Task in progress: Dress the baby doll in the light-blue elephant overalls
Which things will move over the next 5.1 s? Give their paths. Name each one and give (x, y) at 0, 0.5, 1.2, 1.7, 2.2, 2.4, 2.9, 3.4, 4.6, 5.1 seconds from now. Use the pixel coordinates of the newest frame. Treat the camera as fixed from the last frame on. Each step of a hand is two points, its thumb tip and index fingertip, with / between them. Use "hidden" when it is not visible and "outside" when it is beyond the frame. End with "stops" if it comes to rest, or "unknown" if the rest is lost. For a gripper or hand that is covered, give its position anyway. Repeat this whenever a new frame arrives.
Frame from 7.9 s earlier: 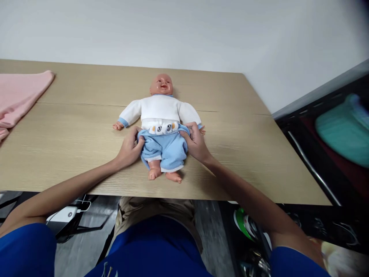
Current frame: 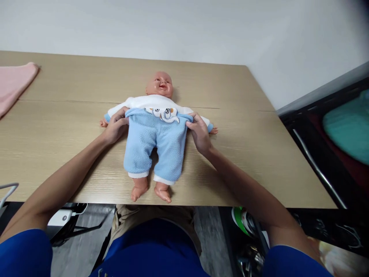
light-blue elephant overalls: (157, 140) (156, 141) (153, 133) (153, 137) (151, 138) (152, 139) (150, 136) (149, 135) (154, 131) (155, 132)
right hand: (184, 122)/(187, 123) (178, 117)/(181, 115) (166, 108)/(168, 103) (157, 97)/(155, 95) unknown

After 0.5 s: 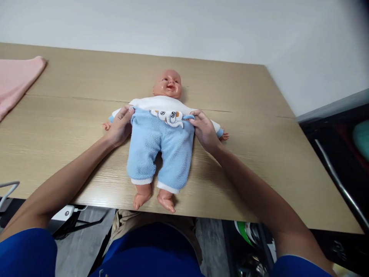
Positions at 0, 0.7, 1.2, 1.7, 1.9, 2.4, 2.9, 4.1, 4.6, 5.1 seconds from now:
light-blue elephant overalls: (161, 145) (160, 138) (160, 141) (158, 142) (158, 143) (156, 140) (155, 139) (161, 134) (161, 136) (163, 137)
left hand: (133, 108)/(132, 116) (143, 100)/(140, 98) (137, 100)/(136, 102) (132, 110)/(134, 111) (137, 117)/(137, 117) (116, 102)/(121, 107) (126, 95)/(126, 103) unknown
right hand: (187, 121)/(190, 118) (176, 111)/(178, 105) (167, 99)/(164, 96) unknown

